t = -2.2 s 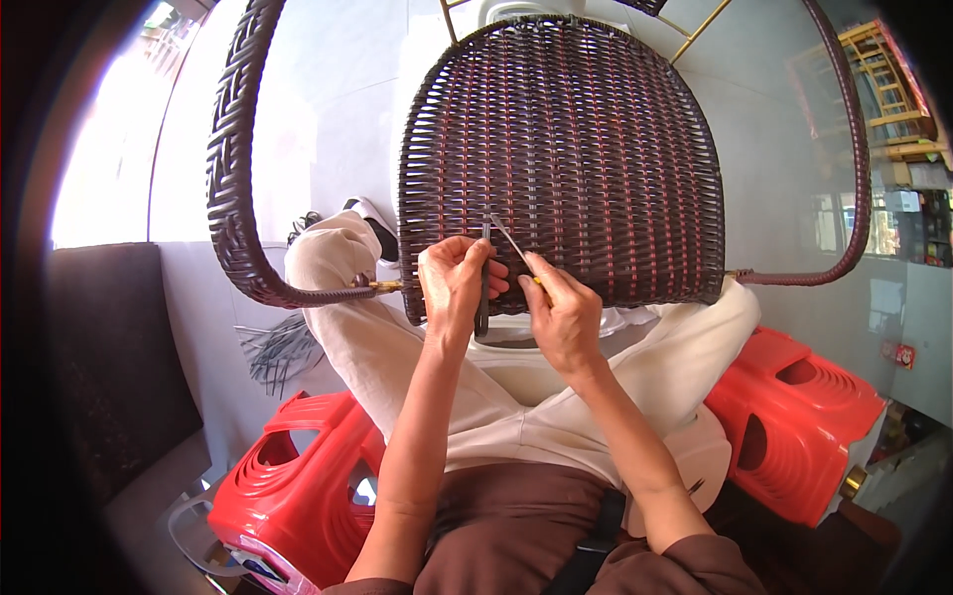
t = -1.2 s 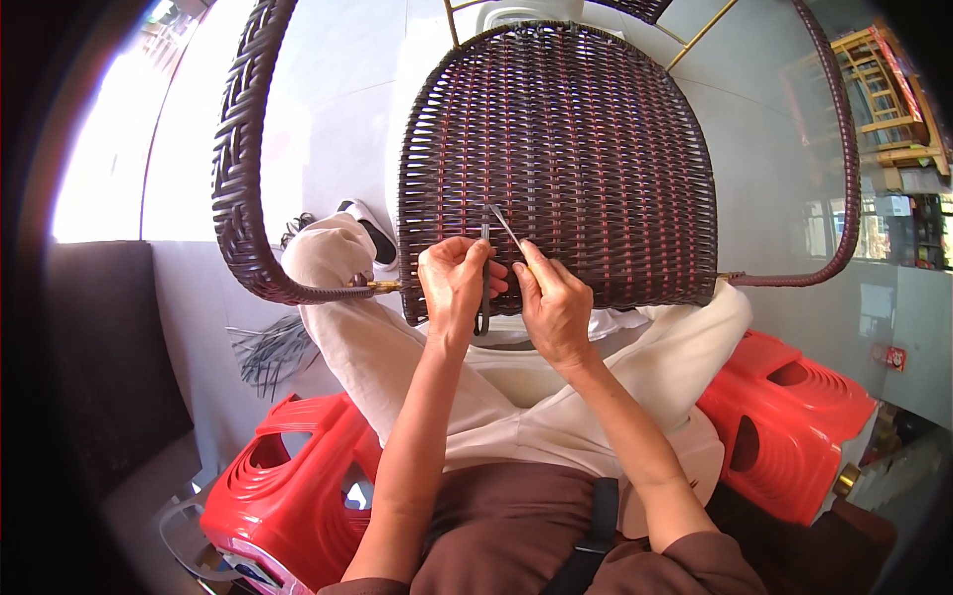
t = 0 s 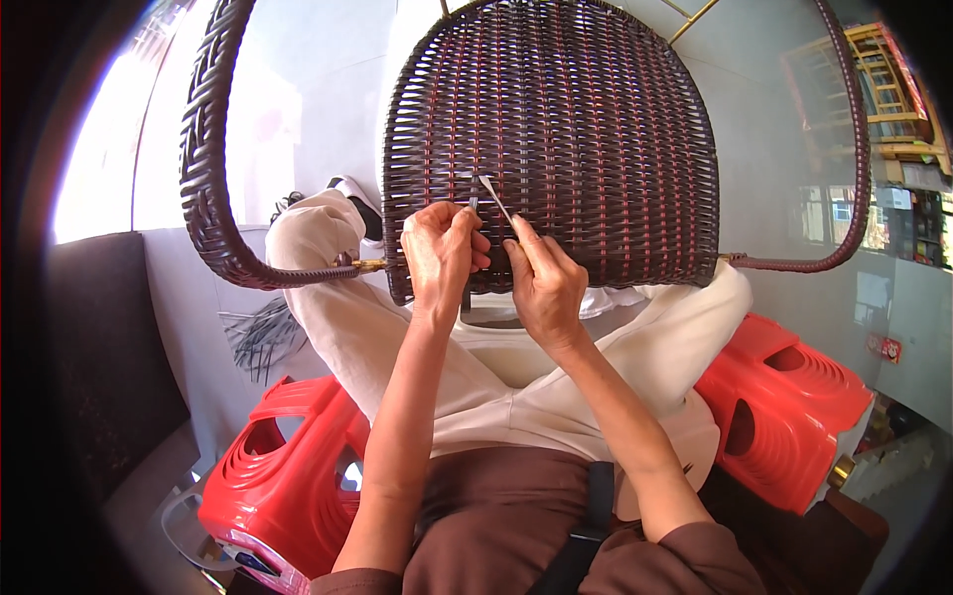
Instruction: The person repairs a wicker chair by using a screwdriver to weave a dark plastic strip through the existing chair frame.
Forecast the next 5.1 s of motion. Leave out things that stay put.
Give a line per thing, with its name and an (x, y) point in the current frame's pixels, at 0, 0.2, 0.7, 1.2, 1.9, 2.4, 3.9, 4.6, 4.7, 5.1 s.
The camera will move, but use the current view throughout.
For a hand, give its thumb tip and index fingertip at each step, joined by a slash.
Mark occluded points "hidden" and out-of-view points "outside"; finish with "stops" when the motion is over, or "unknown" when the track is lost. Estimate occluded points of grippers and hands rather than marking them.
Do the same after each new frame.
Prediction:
yellow and black screwdriver: (515, 228) (514, 229) (518, 238) (530, 218) (521, 224) (520, 222) (618, 187) stops
dark plastic strip: (469, 260) (470, 261) (468, 265) (472, 261) (471, 262) (471, 252) (476, 167) (479, 140) (479, 144) (474, 130)
left hand: (467, 211)/(479, 226) (469, 206)/(480, 222) (473, 212)/(481, 227) (475, 212)/(484, 224) (471, 208)/(471, 225) (470, 176)/(472, 161) (469, 96)/(475, 103) (466, 218)/(457, 196) (477, 252)/(470, 231) (470, 218)/(465, 229)

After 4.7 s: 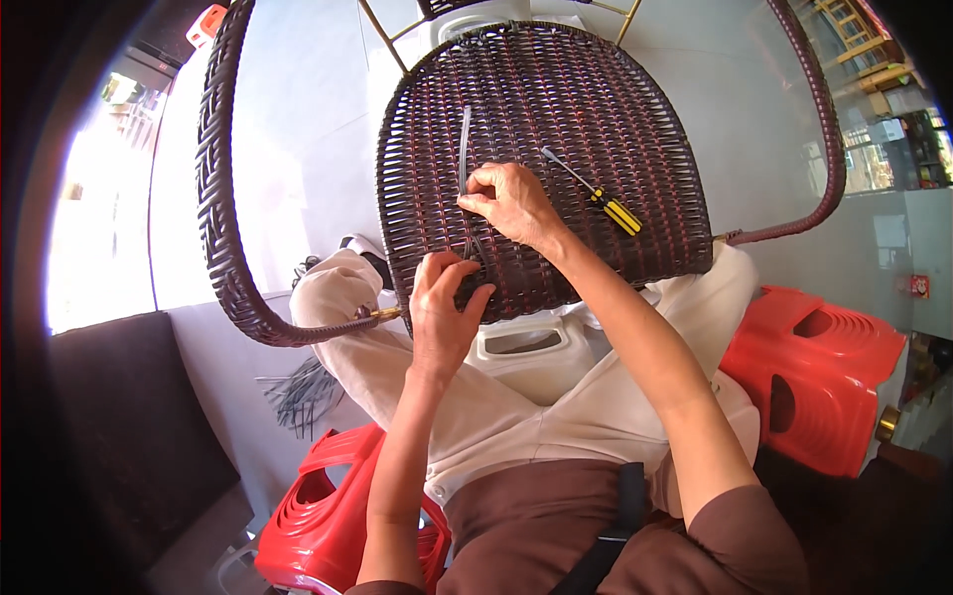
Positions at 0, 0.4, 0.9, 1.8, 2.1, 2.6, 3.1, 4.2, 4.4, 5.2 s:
yellow and black screwdriver: (596, 193) (596, 193) (596, 193) (596, 193) (596, 193) (596, 193) (596, 193) (596, 193) (596, 193) (510, 244)
dark plastic strip: (463, 186) (455, 175) (445, 164) (444, 146) (440, 135) (462, 251) (462, 262) (456, 225) (462, 222) (468, 225)
left hand: (480, 285)/(470, 267) (468, 255)/(466, 266) (462, 247)/(459, 240) (452, 231)/(450, 226) (437, 147)/(423, 125) (442, 245)/(445, 221) (438, 260)/(444, 263) (453, 218)/(460, 232) stops
right hand: (461, 202)/(472, 200) (450, 174)/(461, 176) (425, 115)/(437, 120) (423, 80)/(433, 85) (418, 94)/(426, 98) (460, 306)/(465, 313) (468, 318)/(468, 301) (532, 278)/(535, 247) (591, 218)/(608, 182) (517, 260)/(514, 234)

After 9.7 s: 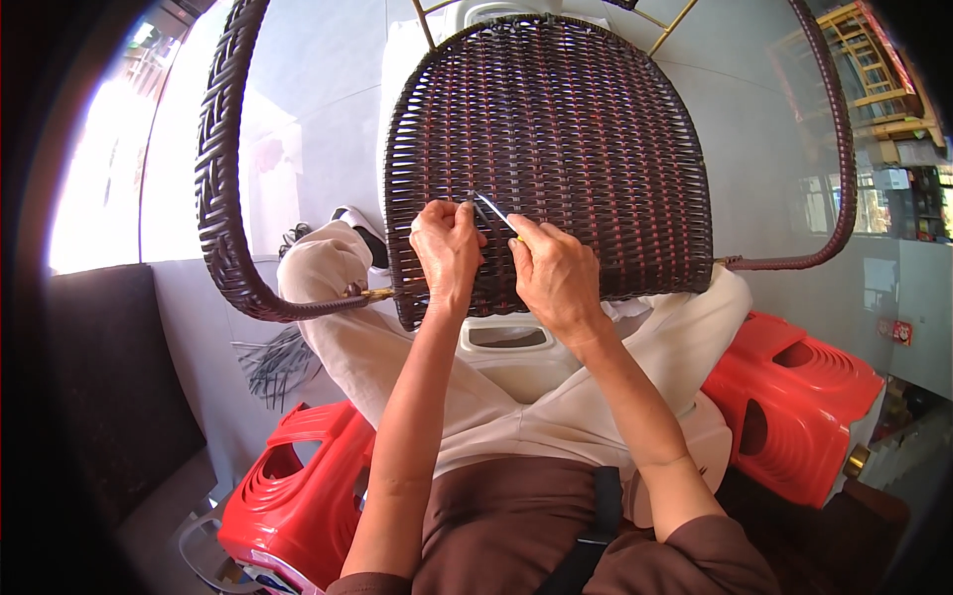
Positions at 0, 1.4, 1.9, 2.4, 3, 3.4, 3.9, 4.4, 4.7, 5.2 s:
dark plastic strip: (481, 217) (500, 249) (501, 248) (505, 238) (506, 236) (501, 240) (506, 241) (502, 242) (501, 241) (495, 235)
left hand: (465, 203)/(471, 219) (470, 194)/(468, 211) (460, 209)/(465, 220) (463, 208)/(465, 219) (468, 207)/(469, 219) (466, 209)/(461, 209) (468, 211)/(469, 184) (467, 207)/(451, 192) (466, 202)/(451, 189) (468, 225)/(450, 216)

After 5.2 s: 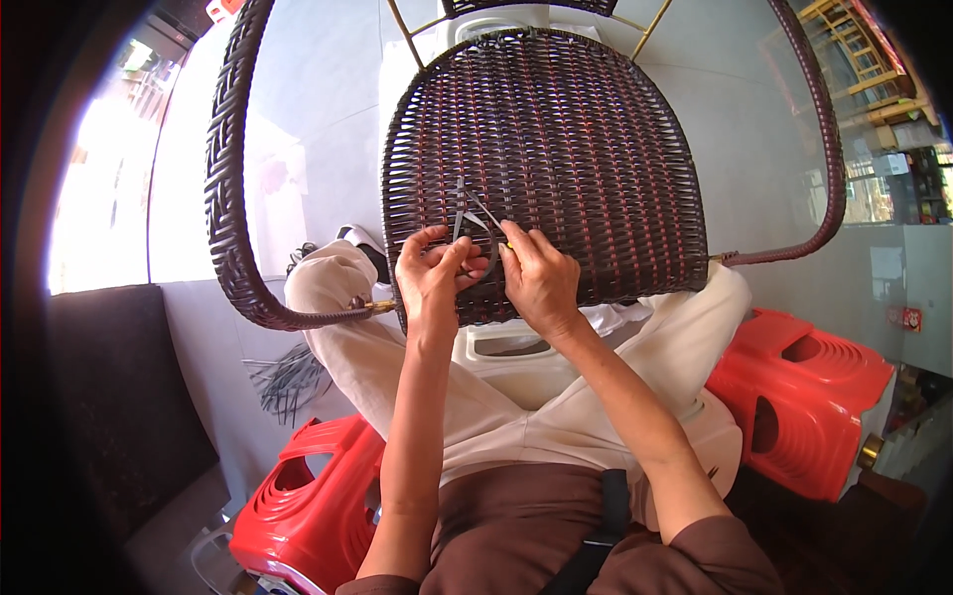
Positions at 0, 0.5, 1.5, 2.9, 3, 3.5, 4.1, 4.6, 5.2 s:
yellow and black screwdriver: (505, 235) (526, 190) (477, 151) (458, 40) (444, 33) (451, 3) outside (493, 8) (495, 39)
dark plastic strip: (490, 245) (475, 233) (469, 221) (461, 160) (458, 156) (453, 136) (453, 134) (462, 122) (466, 115)
left hand: (463, 237)/(446, 229) (452, 255)/(453, 257) (471, 250)/(481, 255) (467, 227)/(459, 238) (463, 226)/(457, 236) (462, 204)/(451, 215) (457, 216)/(455, 213) stops
right hand: (506, 249)/(507, 224) (514, 201)/(519, 201) (474, 160)/(484, 158) (449, 50)/(449, 44) (436, 43)/(438, 36) (434, 11)/(435, 8) outside outside outside

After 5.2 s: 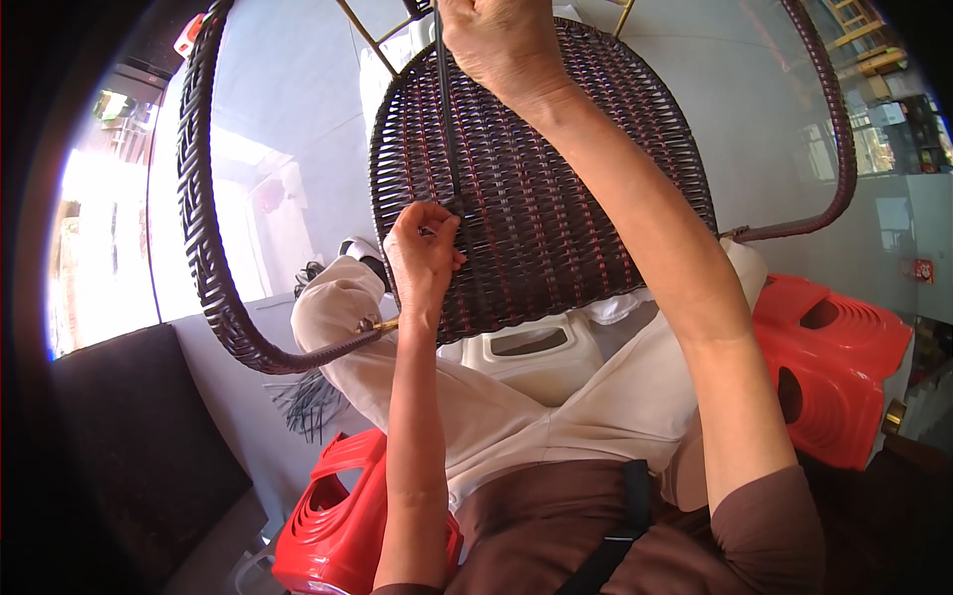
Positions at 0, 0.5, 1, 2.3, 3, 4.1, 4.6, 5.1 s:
yellow and black screwdriver: (462, 37) (470, 87) (523, 173) (494, 224) (491, 226) (494, 227) (507, 214) (499, 219)
dark plastic strip: (447, 119) (430, 178) (457, 250) (466, 246) (461, 210) (467, 210) (473, 207) (475, 208)
left hand: (455, 218)/(449, 218) (430, 189)/(413, 128) (426, 247)/(447, 260) (447, 255)/(464, 269) (446, 206)/(462, 225) (448, 199)/(464, 218) stops
right hand: outside (426, 128)/(432, 113) (508, 191)/(510, 178) (496, 243)/(492, 213) (500, 245)/(494, 219) (502, 246)/(498, 221) (505, 220)/(501, 203) (504, 234)/(496, 206)

